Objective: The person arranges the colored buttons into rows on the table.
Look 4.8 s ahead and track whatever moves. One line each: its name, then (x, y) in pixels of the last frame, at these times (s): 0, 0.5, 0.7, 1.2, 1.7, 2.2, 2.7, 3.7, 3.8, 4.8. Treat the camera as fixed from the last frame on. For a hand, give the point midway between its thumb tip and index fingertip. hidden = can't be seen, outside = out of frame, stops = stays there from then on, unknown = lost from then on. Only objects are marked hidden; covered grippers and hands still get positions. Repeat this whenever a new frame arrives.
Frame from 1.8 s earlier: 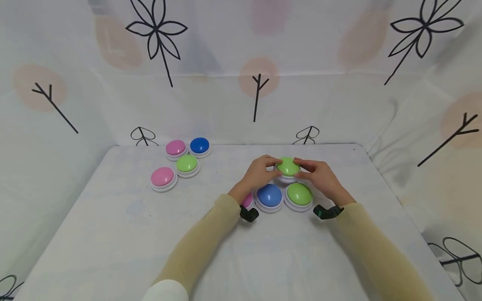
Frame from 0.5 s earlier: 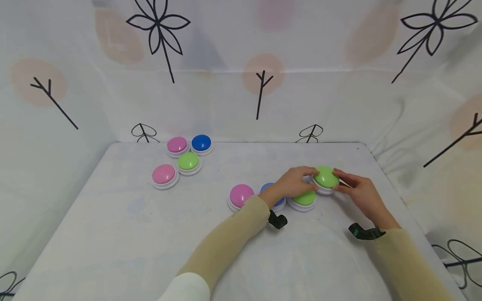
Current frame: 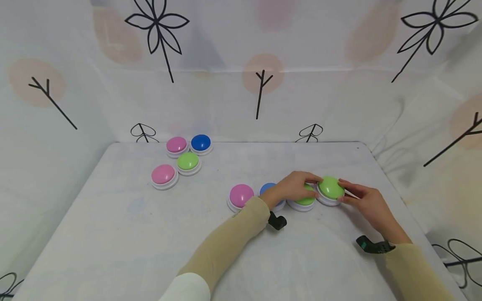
left hand: (329, 188) (329, 191) (329, 191) (329, 191) (328, 185) (312, 179) (288, 175) (231, 177) (224, 177) (192, 173)
right hand: (346, 190) (347, 195) (347, 196) (348, 195) (351, 191) (343, 185) (328, 179) (275, 170) (266, 170) (205, 168)

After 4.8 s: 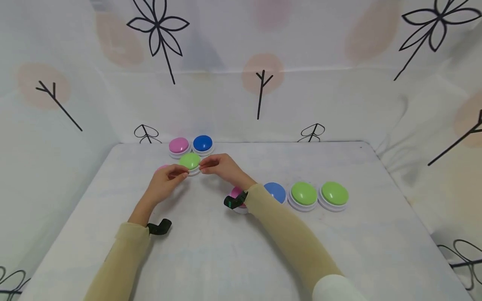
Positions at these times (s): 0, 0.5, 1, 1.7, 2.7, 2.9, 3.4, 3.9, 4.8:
green button with white base: (191, 162) (191, 162) (191, 163) (191, 165) (193, 166) (193, 165) (192, 165) (196, 171) (200, 180)
left hand: (194, 173) (189, 159) (195, 161) (194, 164) (195, 165) (194, 164) (193, 163) (197, 169) (199, 179)
right hand: (207, 168) (202, 160) (201, 164) (203, 166) (203, 165) (202, 164) (203, 163) (205, 169) (210, 179)

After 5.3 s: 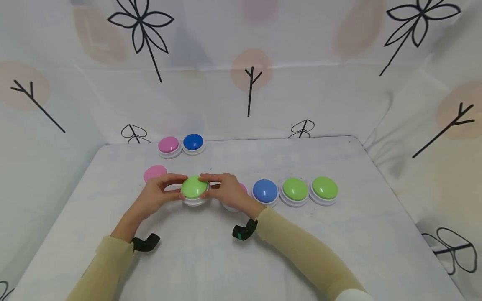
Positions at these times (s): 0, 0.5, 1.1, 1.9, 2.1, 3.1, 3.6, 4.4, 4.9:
green button with white base: (195, 190) (204, 199) (216, 213) (233, 224) stops
left hand: (192, 187) (202, 196) (215, 209) (234, 220) (236, 223) (237, 222) (233, 217) (208, 201) (185, 192)
right hand: (205, 188) (216, 200) (228, 214) (246, 226) (249, 228) (249, 228) (249, 222) (227, 207) (193, 195)

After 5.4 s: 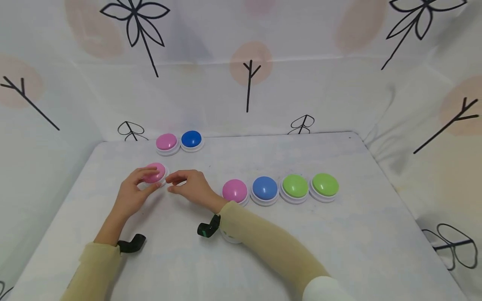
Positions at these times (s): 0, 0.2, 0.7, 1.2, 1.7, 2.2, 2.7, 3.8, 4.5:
light pink button with white base: (154, 174) (154, 174) (155, 174) (155, 174) (155, 175) (160, 177) (163, 175) (184, 173) (200, 174)
left hand: (165, 177) (161, 175) (158, 172) (159, 173) (158, 174) (165, 175) (168, 173) (184, 173) (199, 173)
right hand: (173, 185) (168, 184) (166, 177) (164, 178) (166, 179) (173, 175) (172, 174) (196, 170) (213, 171)

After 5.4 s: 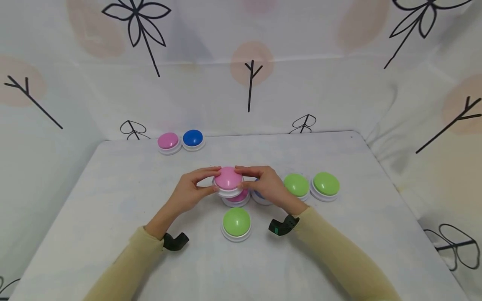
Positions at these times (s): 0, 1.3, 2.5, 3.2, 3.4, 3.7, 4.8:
light pink button with white base: (228, 181) (265, 197) (280, 209) (279, 214) (278, 217) (278, 218) (276, 219)
left hand: (227, 181) (265, 197) (279, 210) (278, 214) (278, 216) (279, 218) (278, 221)
right hand: (242, 178) (279, 196) (295, 208) (294, 214) (293, 215) (293, 217) (290, 221)

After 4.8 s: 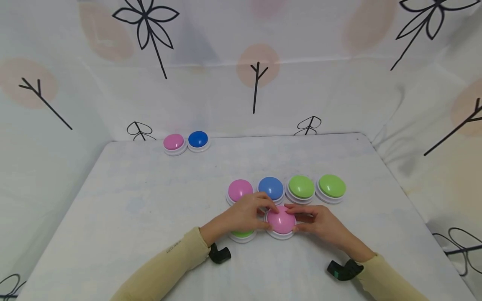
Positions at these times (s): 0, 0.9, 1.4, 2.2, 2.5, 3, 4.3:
left hand: (283, 222) (285, 216) (274, 203) (229, 176) (216, 169) (203, 158) (198, 144)
right hand: (296, 222) (295, 219) (297, 211) (275, 189) (260, 178) (236, 160) (210, 139)

